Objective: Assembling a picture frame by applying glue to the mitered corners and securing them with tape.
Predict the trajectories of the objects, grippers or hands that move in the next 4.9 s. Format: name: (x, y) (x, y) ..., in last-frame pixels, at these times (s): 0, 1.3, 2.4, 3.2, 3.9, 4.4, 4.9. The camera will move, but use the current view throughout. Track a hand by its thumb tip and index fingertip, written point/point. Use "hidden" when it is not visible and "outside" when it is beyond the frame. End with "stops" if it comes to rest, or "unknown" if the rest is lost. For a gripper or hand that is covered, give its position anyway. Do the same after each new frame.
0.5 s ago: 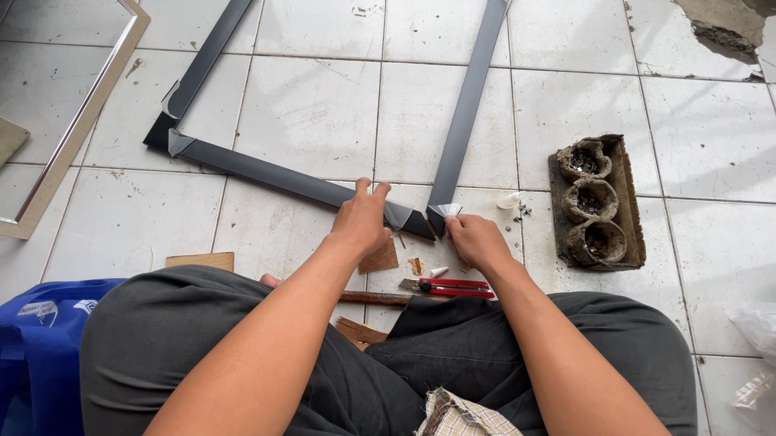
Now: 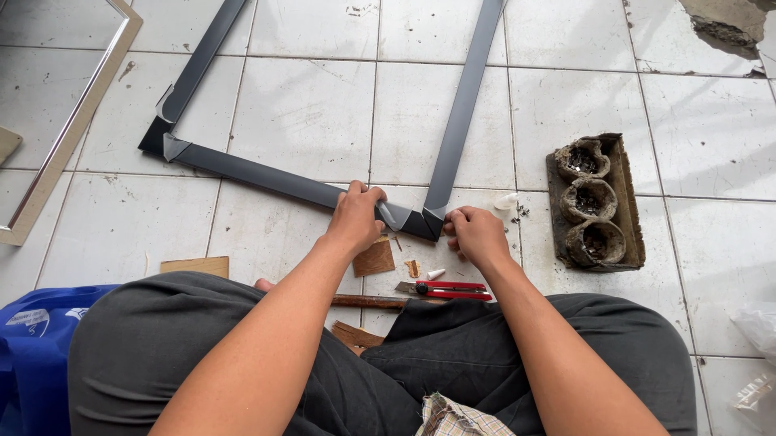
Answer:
left hand: (378, 226)/(380, 202) (406, 238)/(408, 205) (411, 230)/(410, 202) (420, 228)/(414, 199) (424, 230)/(441, 207) (427, 232)/(443, 214) (427, 233)/(444, 214)
right hand: (456, 217)/(449, 221) (446, 222)/(442, 251) (439, 219)/(442, 248) (440, 221)/(439, 244) (437, 233)/(442, 244) (452, 266)/(452, 244) (441, 260)/(441, 239)

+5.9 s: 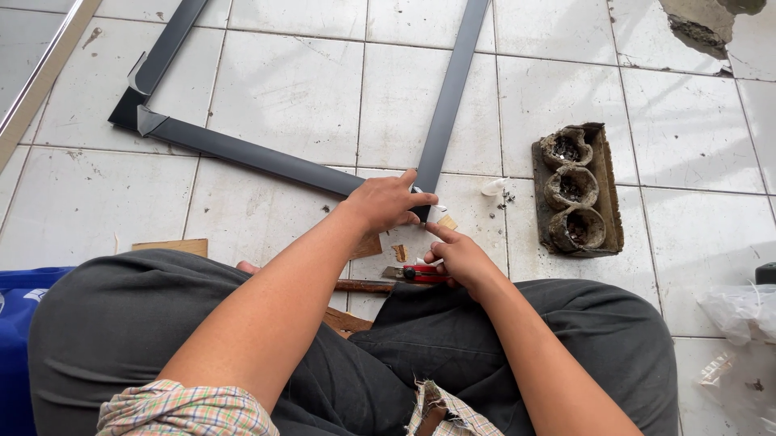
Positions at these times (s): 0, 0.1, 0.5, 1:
right hand: (437, 247)/(433, 229) (433, 248)/(432, 229) (433, 248)/(432, 227) (527, 211)/(529, 207)

